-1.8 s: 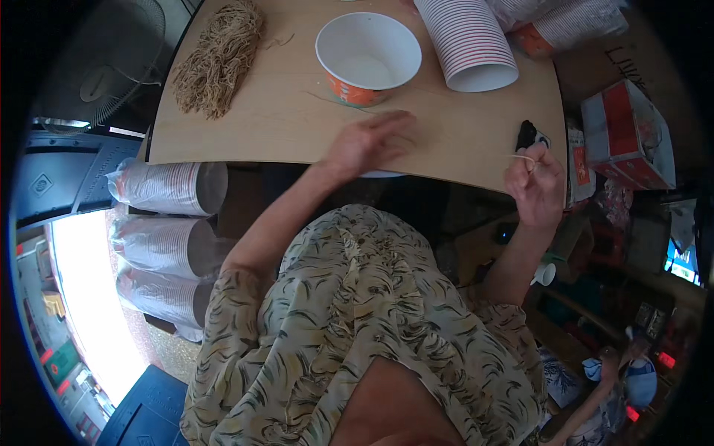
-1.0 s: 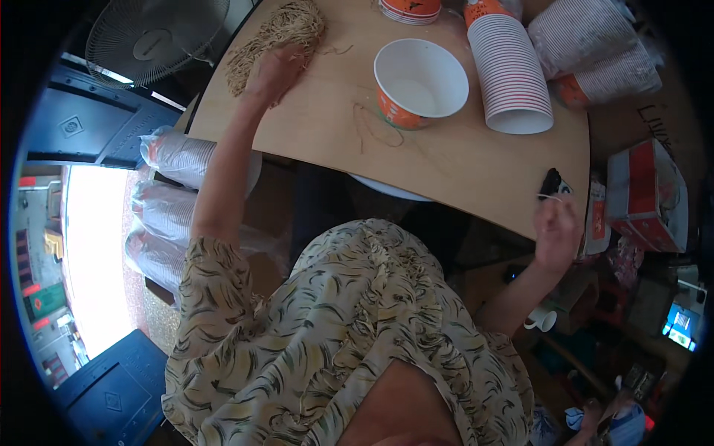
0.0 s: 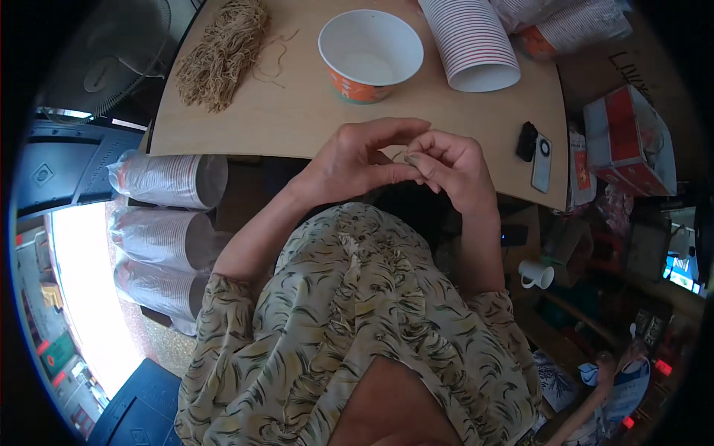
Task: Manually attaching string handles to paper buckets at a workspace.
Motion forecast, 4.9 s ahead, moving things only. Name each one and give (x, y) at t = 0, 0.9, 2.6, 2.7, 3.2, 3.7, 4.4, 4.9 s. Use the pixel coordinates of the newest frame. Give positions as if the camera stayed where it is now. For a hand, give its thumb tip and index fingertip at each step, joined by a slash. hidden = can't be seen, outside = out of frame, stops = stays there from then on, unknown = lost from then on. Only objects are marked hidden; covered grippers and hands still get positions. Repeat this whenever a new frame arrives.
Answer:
orange printed paper bucket: (370, 56) (370, 56) (386, 107) (382, 109) (374, 108) (371, 110) (367, 110) (363, 111)
tan twine string: (402, 156) (391, 128) (419, 90) (402, 91) (387, 92) (384, 97) stops
left hand: (410, 171)/(423, 128) (385, 141)/(381, 126) (352, 90)/(359, 89) (347, 97)/(356, 96) (336, 98)/(350, 93) (334, 95)/(346, 92) (334, 109)/(344, 97) (341, 110)/(347, 106)
right hand: (415, 156)/(411, 155) (397, 134)/(396, 130) (423, 101)/(429, 100) (404, 102)/(410, 100) (390, 103)/(397, 101) (387, 107)/(394, 103) stops

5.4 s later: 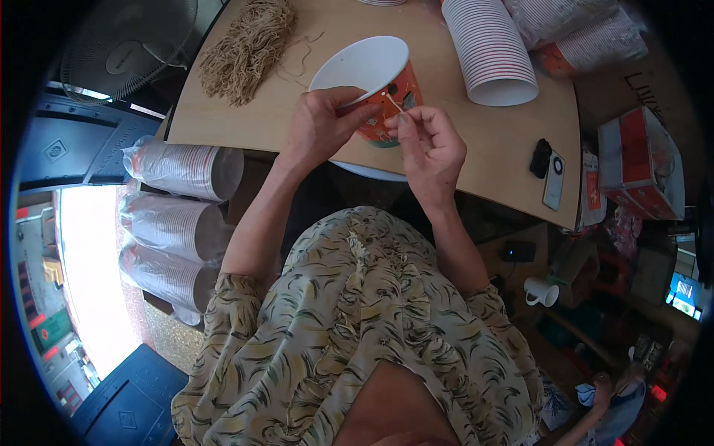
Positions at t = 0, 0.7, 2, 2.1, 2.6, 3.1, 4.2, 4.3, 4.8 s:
orange printed paper bucket: (370, 87) (363, 86) (394, 42) (392, 39) (419, 82) (367, 84) (352, 82) stops
tan twine string: (396, 106) (393, 109) (420, 71) (415, 66) (429, 127) (401, 119) (435, 108) stops
left hand: (372, 110)/(367, 101) (376, 114)/(371, 103) (404, 80)/(413, 70) (399, 71)/(409, 59) (412, 129)/(423, 122) (377, 132)/(384, 122) (430, 96)/(430, 115) (431, 97)/(431, 115) (429, 103)/(427, 115)
right hand: (402, 117)/(403, 116) (396, 117)/(397, 119) (426, 66)/(425, 59) (424, 62)/(422, 53) (436, 123)/(438, 121) (412, 111)/(407, 110) (453, 103)/(445, 98) (453, 105)/(445, 100) (449, 107)/(442, 109)

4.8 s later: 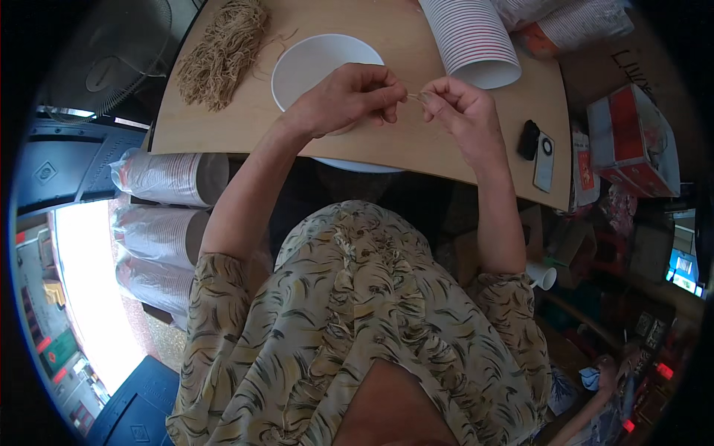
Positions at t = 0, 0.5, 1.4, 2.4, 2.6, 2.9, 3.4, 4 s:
tan twine string: (415, 96) (409, 100) (407, 93) (394, 97) (391, 83) (380, 89) (388, 95) (394, 96)
left hand: (403, 90)/(403, 103) (395, 97)/(403, 103) (388, 102)/(390, 96) (377, 97)/(374, 91) (372, 94)/(372, 93) (370, 90)/(377, 86) (368, 93)/(378, 94) (371, 96)/(377, 102)
right hand: (425, 93)/(418, 96) (422, 97)/(419, 93) (413, 87)/(410, 88) (401, 82)/(394, 88) (410, 74)/(399, 68) (404, 95)/(399, 84) (403, 94)/(400, 86) (403, 96)/(405, 84)

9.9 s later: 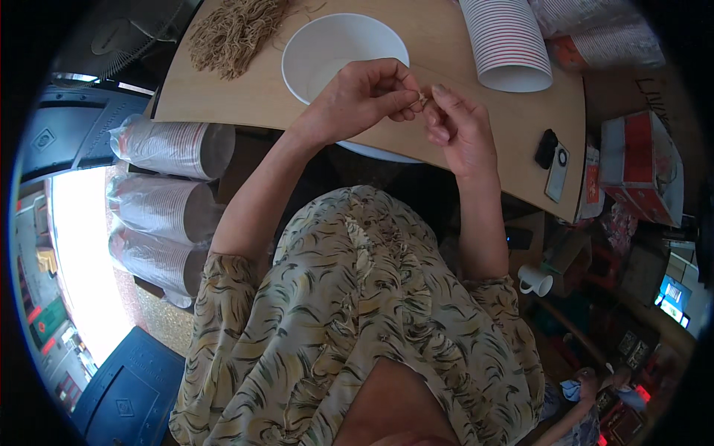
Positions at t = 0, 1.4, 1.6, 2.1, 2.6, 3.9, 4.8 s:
orange printed paper bucket: (344, 62) (344, 62) (344, 62) (344, 62) (355, 64) (383, 41) (382, 46)
tan twine string: (424, 99) (427, 95) (429, 95) (450, 120) (479, 118) (448, 38) (426, 68)
left hand: (413, 96)/(418, 94) (412, 93)/(420, 84) (417, 97)/(426, 86) (418, 115)/(421, 105) (398, 102)/(398, 97) (417, 85)/(420, 76) (380, 156)/(381, 146)
right hand: (437, 92)/(426, 97) (448, 88)/(440, 92) (464, 82)/(458, 85) (467, 134)/(467, 133) (560, 159)/(548, 145) (478, 62)/(447, 55) (381, 137)/(381, 119)

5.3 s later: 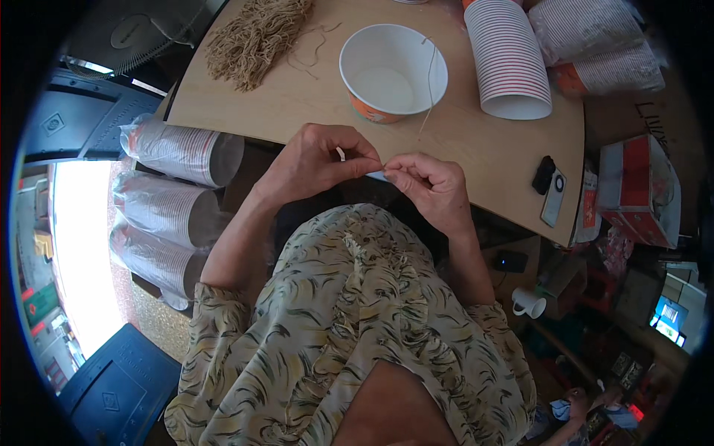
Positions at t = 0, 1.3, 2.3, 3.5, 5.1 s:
orange printed paper bucket: (393, 74) (371, 95) (371, 85) (380, 98) (380, 98)
tan twine string: (430, 103) (374, 66) (406, 72) (369, 107) (397, 101)
left hand: (373, 167)/(372, 163) (360, 95)/(361, 87) (375, 131)/(389, 119) (337, 108)/(358, 94) (378, 108)/(387, 126)
right hand: (388, 172)/(390, 167) (391, 105)/(400, 103) (407, 133)/(409, 123) (398, 91)/(401, 95) (400, 107)/(401, 99)

